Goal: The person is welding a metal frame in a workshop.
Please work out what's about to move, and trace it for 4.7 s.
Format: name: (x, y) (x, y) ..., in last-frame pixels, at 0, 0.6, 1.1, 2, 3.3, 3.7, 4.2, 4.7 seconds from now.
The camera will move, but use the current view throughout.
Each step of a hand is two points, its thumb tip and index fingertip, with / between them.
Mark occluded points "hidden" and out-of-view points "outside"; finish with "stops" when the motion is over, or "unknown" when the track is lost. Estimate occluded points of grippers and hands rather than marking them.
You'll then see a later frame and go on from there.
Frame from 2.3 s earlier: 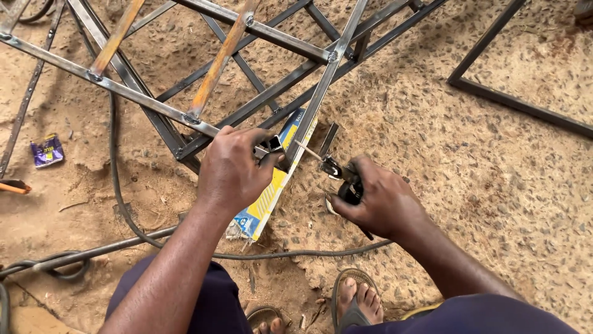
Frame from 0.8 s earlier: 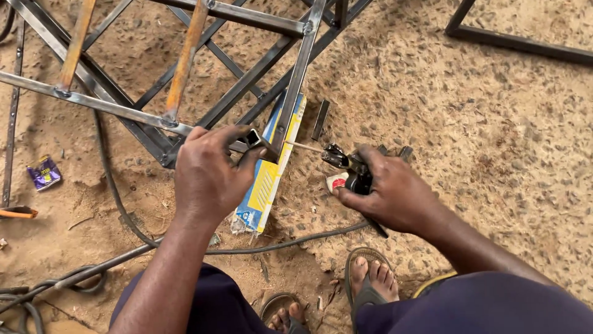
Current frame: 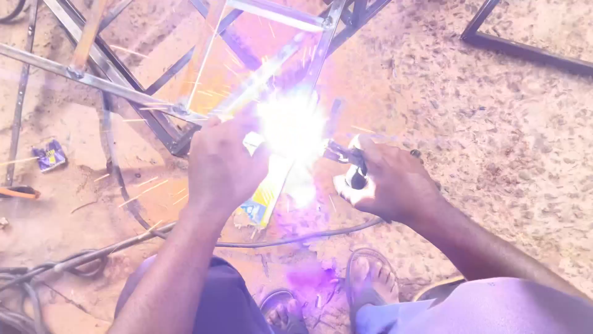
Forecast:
welding electrode holder: (352, 162) (364, 169) (354, 168) (357, 168) (361, 171) (355, 174) (362, 170) (353, 174)
right hand: (343, 188)/(359, 159) (345, 196)/(360, 156) (338, 194)/(344, 164) (340, 197)/(341, 165) (338, 197)/(343, 162) (337, 201)/(351, 175) (341, 198)/(348, 167) (334, 198)/(339, 171)

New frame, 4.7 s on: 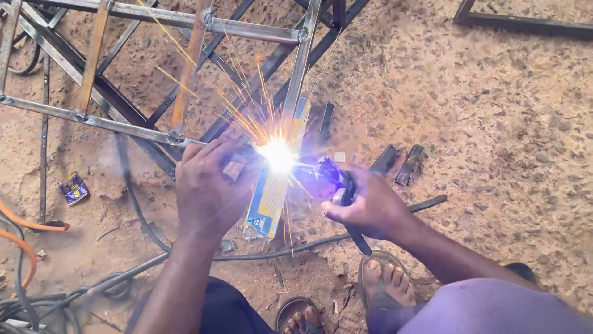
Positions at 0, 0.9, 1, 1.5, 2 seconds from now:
welding electrode holder: (339, 183) (495, 156) (493, 158) (562, 203) (562, 203)
left hand: (261, 162)/(245, 144) (124, 122)/(147, 122) (107, 125)/(126, 128) (169, 105)/(216, 80) (141, 112)/(195, 89)
right hand: (325, 208)/(330, 179) (480, 181)/(520, 155) (468, 179)/(515, 153) (408, 175)/(413, 163) (410, 182)/(412, 174)

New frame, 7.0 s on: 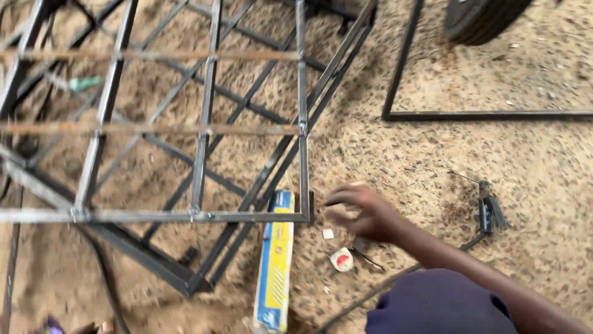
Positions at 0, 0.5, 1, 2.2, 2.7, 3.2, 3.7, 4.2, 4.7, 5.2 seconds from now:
welding electrode holder: (487, 208) (487, 208) (487, 208) (487, 208) (483, 210) (523, 233) (524, 250) (470, 259) (471, 258) (457, 260)
welded metal grid frame: hidden (157, 142) (156, 149) (169, 175) stops
short square steel tube: (361, 243) (361, 243) (361, 243) (361, 243) (361, 243) (361, 243) (359, 238) (313, 287) (280, 299) (227, 262)
right hand: (327, 220)/(325, 210) (323, 212)/(318, 219) (297, 201)/(297, 209) (443, 301)/(439, 304) (493, 212)/(489, 215) (524, 249)/(522, 222) (510, 255)/(506, 237) (477, 281)/(453, 281) (473, 280)/(474, 246) (460, 274)/(459, 252)

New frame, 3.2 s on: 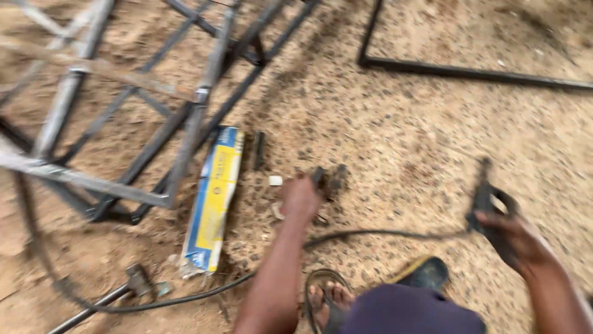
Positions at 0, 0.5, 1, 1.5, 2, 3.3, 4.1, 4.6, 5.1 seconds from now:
welding electrode holder: (485, 199) (485, 221) (426, 222) (430, 223) (412, 221) (403, 225) (396, 222) (391, 226) (386, 230)
short square steel tube: (317, 180) (308, 186) (223, 222) (172, 228) (128, 184) (75, 185) (168, 211) (135, 196) (170, 202)
left hand: (312, 191)/(303, 186) (311, 202)/(305, 191) (211, 223)/(222, 196) (168, 234)/(177, 214) (150, 188)/(137, 175) (102, 178)/(103, 179) (173, 221)/(150, 203) (155, 215)/(176, 210) (176, 214)/(194, 222)
right hand: (480, 215)/(487, 189) (470, 226)/(470, 208) (429, 245)/(405, 243) (427, 245)/(436, 213) (412, 235)/(417, 215) (409, 237)/(409, 226) (407, 232)/(405, 221) (405, 239)/(401, 229) (394, 237)/(391, 224)

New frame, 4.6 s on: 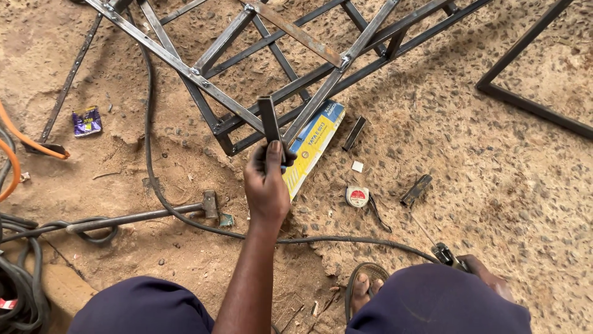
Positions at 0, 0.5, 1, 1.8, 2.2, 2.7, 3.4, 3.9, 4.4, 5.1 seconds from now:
welding electrode holder: (448, 257) (443, 259) (438, 259) (442, 259) (441, 258) (440, 256) (443, 259) (448, 260) (449, 254) (426, 212)
short square steel tube: (271, 125) (278, 146) (283, 143) (196, 112) (237, 133) (250, 139) (265, 122) (270, 126) (271, 117) (272, 119)
left hand: (277, 148)/(287, 153) (277, 159)/(285, 173) (279, 159)/(289, 173) (219, 128)/(198, 105) (231, 137)/(247, 123) (241, 144)/(246, 121) (280, 131)/(270, 120) (280, 133)/(269, 119) (286, 122)/(275, 121) (286, 127)/(277, 119)
right hand: (459, 276)/(456, 264) (449, 269)/(448, 255) (446, 275)/(448, 263) (451, 275)/(453, 264) (452, 275)/(455, 267) (453, 276)/(454, 266) (452, 277)/(453, 268) (459, 277)/(457, 267) (469, 263)/(457, 258) (399, 234)/(425, 210)

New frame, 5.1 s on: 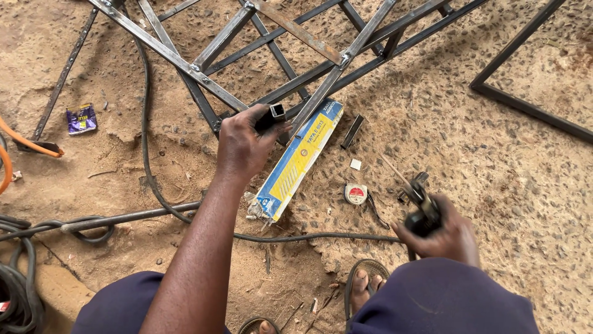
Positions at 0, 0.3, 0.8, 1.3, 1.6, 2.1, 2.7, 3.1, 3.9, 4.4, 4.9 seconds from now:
welding electrode holder: (423, 207) (368, 159) (361, 150) (345, 153) (342, 149) (340, 145) (339, 148) (346, 158) (336, 162) stops
right hand: (397, 228)/(422, 205) (352, 189)/(376, 149) (345, 178)/(366, 139) (331, 179)/(351, 146) (325, 177)/(349, 141) (324, 173)/(347, 138) (323, 172)/(345, 141) (324, 183)/(353, 150) (316, 183)/(332, 161) (316, 185)/(333, 159) (315, 182)/(342, 154)

